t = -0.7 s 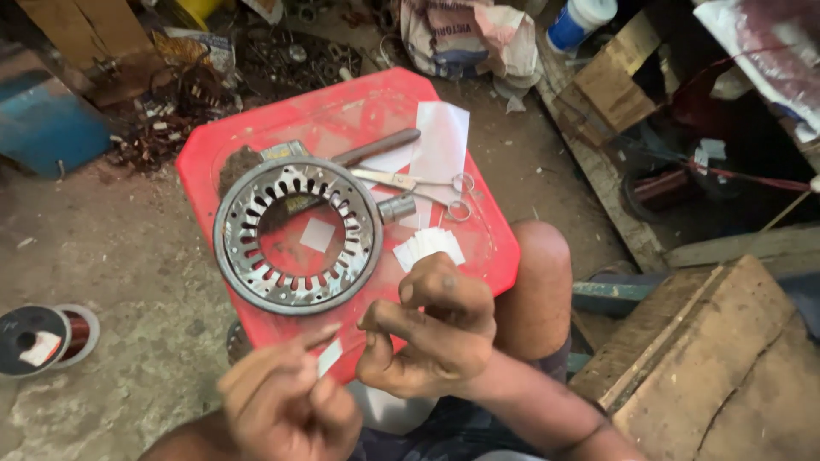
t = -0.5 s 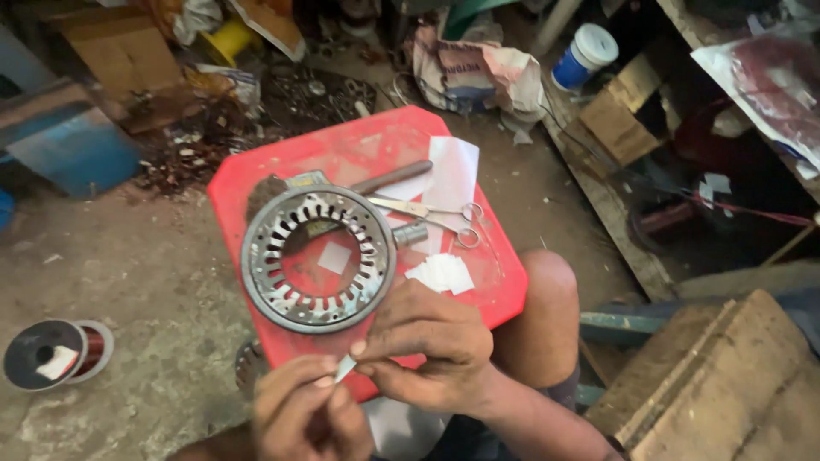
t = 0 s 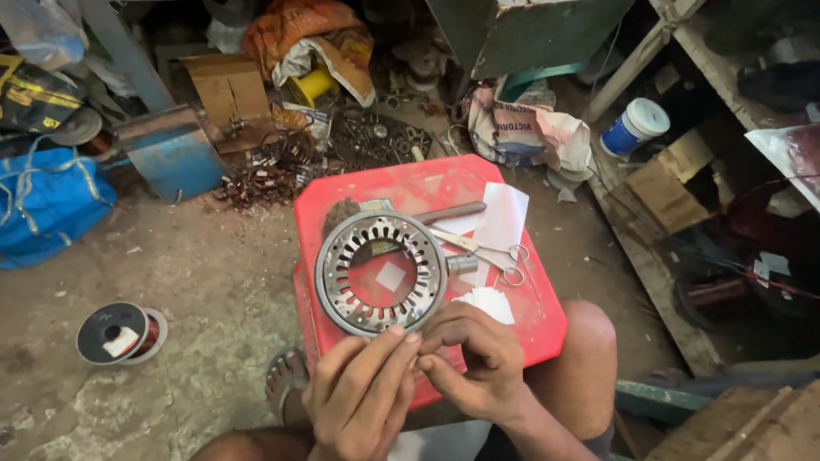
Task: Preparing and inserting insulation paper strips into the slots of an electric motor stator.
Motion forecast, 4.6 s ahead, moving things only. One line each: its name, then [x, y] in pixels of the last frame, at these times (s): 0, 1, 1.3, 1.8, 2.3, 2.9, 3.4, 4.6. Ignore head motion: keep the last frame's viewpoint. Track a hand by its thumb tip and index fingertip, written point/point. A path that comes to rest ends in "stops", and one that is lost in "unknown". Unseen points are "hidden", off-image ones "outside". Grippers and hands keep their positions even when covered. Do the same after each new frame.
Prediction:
small white insulation paper strip: [406, 355] [424, 339] [437, 348] [433, 353] [444, 375] [433, 349] [421, 351] [434, 354]
left hand: [405, 353]/[407, 335] [425, 353]/[421, 337] [428, 348]/[422, 335] [427, 351]/[420, 338] [442, 367]/[429, 354] [429, 345]/[423, 334] [419, 351]/[421, 341] [424, 347]/[418, 340]
right hand: [419, 359]/[428, 347] [437, 355]/[450, 344] [452, 350]/[456, 338] [453, 364]/[453, 353] [460, 362]/[461, 357] [442, 346]/[451, 338] [437, 349]/[447, 341] [442, 354]/[452, 344]

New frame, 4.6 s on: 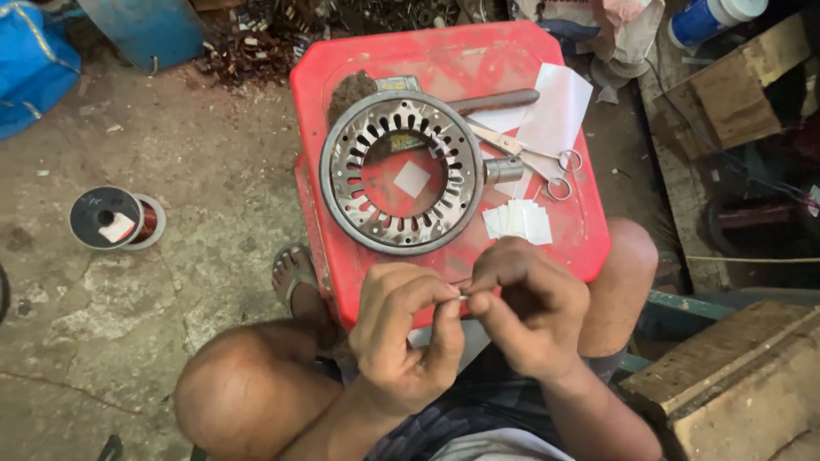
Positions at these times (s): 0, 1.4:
left hand: [448, 290]/[442, 283] [445, 306]/[432, 301]
right hand: [468, 297]/[480, 287] [468, 299]/[501, 298]

